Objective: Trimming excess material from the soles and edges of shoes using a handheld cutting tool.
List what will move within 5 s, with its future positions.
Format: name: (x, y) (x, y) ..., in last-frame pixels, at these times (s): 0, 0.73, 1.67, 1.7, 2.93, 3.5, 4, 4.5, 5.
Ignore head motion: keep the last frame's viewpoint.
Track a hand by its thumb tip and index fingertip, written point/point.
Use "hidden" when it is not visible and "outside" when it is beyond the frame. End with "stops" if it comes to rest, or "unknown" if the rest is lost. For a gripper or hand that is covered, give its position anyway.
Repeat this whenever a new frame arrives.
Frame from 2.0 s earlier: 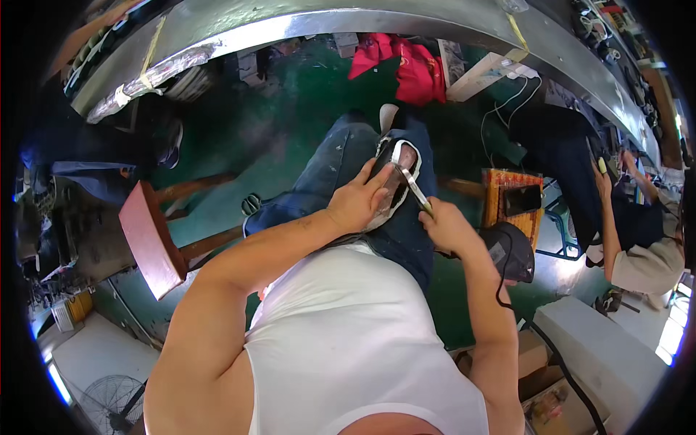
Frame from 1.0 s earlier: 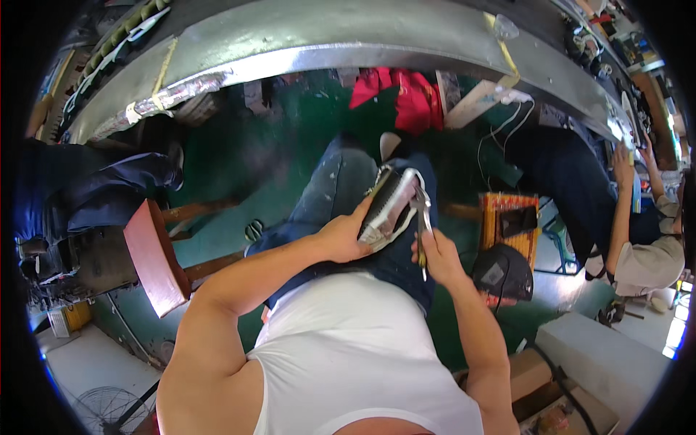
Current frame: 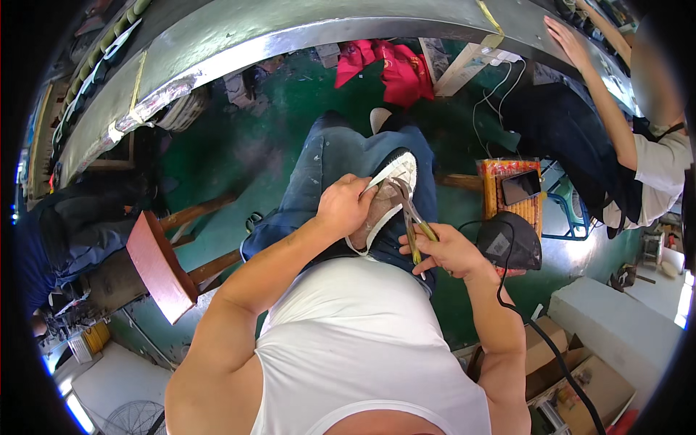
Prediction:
metal lasting pliers with yellow handles: (411, 215) (423, 209) (427, 207) (431, 203) (418, 232) (405, 205) (431, 217) (426, 209) (421, 197)
black and olive loafer with white edging: (383, 200) (391, 202) (382, 200) (381, 200) (386, 201) (386, 196) (365, 131) (325, 43) outside
left hand: (370, 189)/(370, 181) (383, 189)/(377, 187) (392, 172)/(383, 170) (391, 172)/(382, 170) (382, 210)/(367, 168) (373, 229)/(355, 185) (325, 164)/(358, 130) (296, 32)/(336, 27) outside
right hand: (415, 238)/(405, 235) (425, 224)/(423, 231) (428, 220)/(420, 227) (432, 216)/(426, 224) (427, 239)/(432, 252) (408, 224)/(418, 225) (434, 223)/(421, 233) (430, 216)/(419, 227) (429, 203)/(417, 220)

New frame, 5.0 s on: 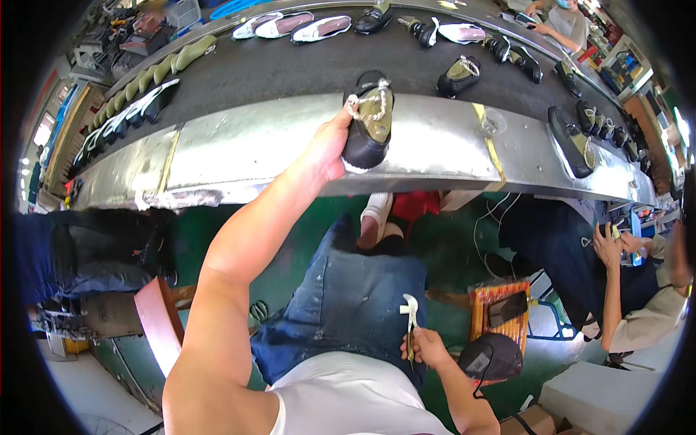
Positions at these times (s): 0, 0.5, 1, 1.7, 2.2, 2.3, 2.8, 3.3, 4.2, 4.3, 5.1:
metal lasting pliers with yellow handles: (411, 321) (422, 301) (432, 297) (426, 290) (416, 300) (415, 301) (400, 321) (398, 325) (376, 295) (372, 295) (385, 336)
black and olive loafer with white edging: (369, 120) (415, 59) (429, 68) stops
black and olive loafer with white edging: (373, 18) (373, 18) (373, 18) (355, 34) (355, 39) (343, 47) (264, 136) (262, 146) (353, 352) (347, 349) (353, 341)
black and olive loafer with white edging: (322, 29) (322, 29) (322, 29) (332, 26) (332, 30) (320, 39) (238, 114) (232, 130) (222, 161) stops
left hand: (350, 99)/(376, 109) (412, 51)/(396, 49) (367, 41)/(365, 25) (324, 39)/(310, 38) (342, 46)/(321, 49) (327, 55)/(307, 64) (241, 169)/(223, 141) (294, 112)/(287, 94) (351, 306)/(359, 273) (338, 302)/(353, 277) (356, 306)/(367, 281)
right hand: (417, 327)/(405, 340) (428, 305)/(416, 321) (440, 295)/(427, 314) (432, 281)/(423, 300) (424, 303)/(409, 322) (421, 302)/(406, 322) (408, 322)/(393, 338) (403, 331)/(387, 339) (365, 320)/(377, 304) (362, 318)/(376, 301) (375, 351)/(374, 347)

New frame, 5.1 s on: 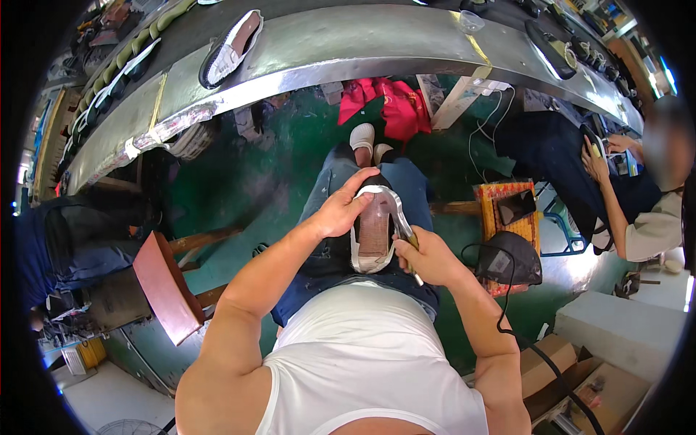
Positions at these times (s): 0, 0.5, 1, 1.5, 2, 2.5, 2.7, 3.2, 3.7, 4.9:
metal lasting pliers with yellow handles: (405, 228) (401, 227) (431, 218) (408, 256) (398, 248) (406, 223) (417, 230) (411, 207) (443, 227) (420, 238)
black and olive loafer with white edging: (373, 225) (377, 225) (388, 223) (392, 221) (391, 222) (393, 215) (397, 215) (396, 215) (392, 212) (398, 227)
left hand: (369, 196)/(377, 170) (383, 192)/(385, 174) (385, 221)/(376, 198) (369, 254)/(369, 210) (360, 214)/(370, 213) (367, 217)/(368, 203) (385, 229)/(390, 205) (390, 242)/(395, 211) (368, 249)/(371, 200) (389, 230)/(384, 231)
right hand: (396, 246)/(394, 245) (405, 252)/(413, 248) (423, 240)/(426, 238) (425, 275)/(422, 245) (418, 267)/(420, 256) (422, 247)/(423, 224) (428, 249)/(433, 238) (417, 222)/(429, 225) (436, 250)/(435, 248) (428, 268)/(429, 267)

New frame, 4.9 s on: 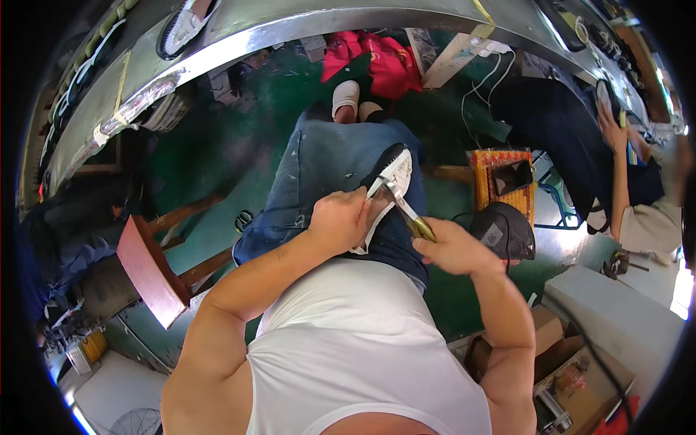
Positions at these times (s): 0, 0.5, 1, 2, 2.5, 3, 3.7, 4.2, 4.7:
metal lasting pliers with yellow handles: (406, 210) (384, 202) (409, 213) (393, 221) (404, 228) (395, 181) (397, 180) (414, 181) (410, 175)
black and olive loafer with white edging: (382, 197) (366, 196) (371, 197) (370, 196) (373, 197) (373, 199) (369, 194) (304, 33) outside
left hand: (371, 201)/(365, 201) (356, 166)/(371, 164) (379, 172)/(376, 166) (385, 179)/(383, 176) (369, 204)/(360, 169) (361, 228)/(346, 182) (368, 181)/(351, 165) outside/(308, 7) outside
right hand: (415, 244)/(416, 241) (386, 227)/(395, 232) (415, 233)/(402, 235) (404, 237)/(409, 230) (418, 241)/(423, 256) (397, 205)/(404, 212) (405, 198)/(411, 209) (419, 190)/(406, 202) (419, 182)/(403, 198)

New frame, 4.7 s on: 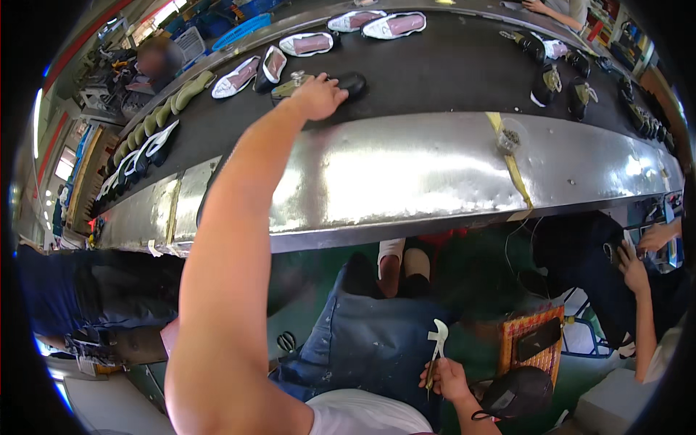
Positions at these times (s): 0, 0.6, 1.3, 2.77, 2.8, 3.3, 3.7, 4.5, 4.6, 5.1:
metal lasting pliers with yellow handles: (437, 348) (440, 348) (400, 377) (410, 388) (408, 388) (398, 380) (412, 380) (407, 361) (422, 360) (441, 377)
black and olive loafer with white edging: (321, 88) (396, 99) stops
black and olive loafer with white edging: (237, 200) (246, 223) (374, 370) (401, 351) (401, 350) (397, 353) (395, 350) (396, 351) (392, 356) (378, 369)
left hand: (341, 94)/(334, 78) (252, 152)/(266, 142) (375, 356)/(385, 325) (372, 374)/(384, 337) (372, 377)/(383, 340) (362, 341)/(383, 340) (374, 348)/(376, 329) (385, 383)/(370, 346) (381, 387)/(373, 342) (403, 358)/(399, 324)
right hand: (443, 356)/(427, 366) (441, 359)/(428, 365) (394, 400)/(391, 391) (420, 407)/(422, 393) (420, 407)/(422, 391) (404, 402)/(415, 395) (411, 401)/(420, 400) (411, 374)/(413, 382) (419, 376)/(416, 382) (433, 396)/(431, 390)

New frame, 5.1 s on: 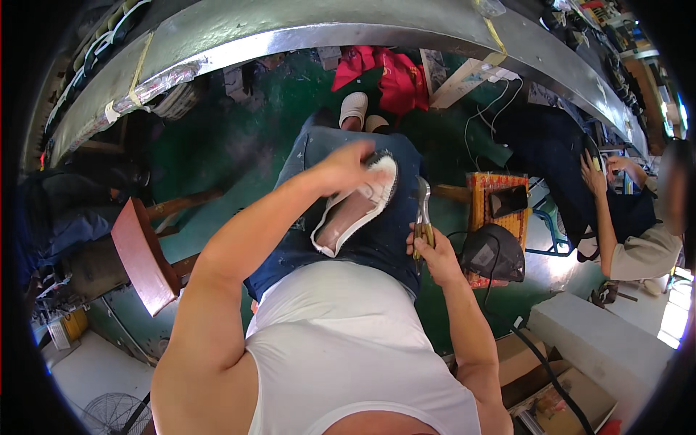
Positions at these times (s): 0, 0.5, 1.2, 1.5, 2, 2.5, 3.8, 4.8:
metal lasting pliers with yellow handles: (422, 214) (399, 220) (408, 214) (397, 210) (366, 198) (411, 210) (398, 235) (402, 183)
black and olive loafer with white edging: (355, 204) (376, 202) (387, 199) (372, 207) (351, 196) (367, 198) (375, 206) (373, 209)
left hand: (385, 179)/(376, 151) (369, 194)/(366, 189) (376, 192)/(374, 191) (358, 191)/(359, 194) (346, 170)/(357, 170) (380, 178)/(375, 177) (383, 202)/(371, 176) (364, 242)/(347, 184)
right hand: (416, 236)/(412, 233) (404, 240)/(398, 240) (408, 243)/(406, 238) (404, 237)/(405, 241) (366, 220)/(371, 222) (415, 230)/(407, 235) (410, 248)/(414, 258) (406, 207)/(407, 217)

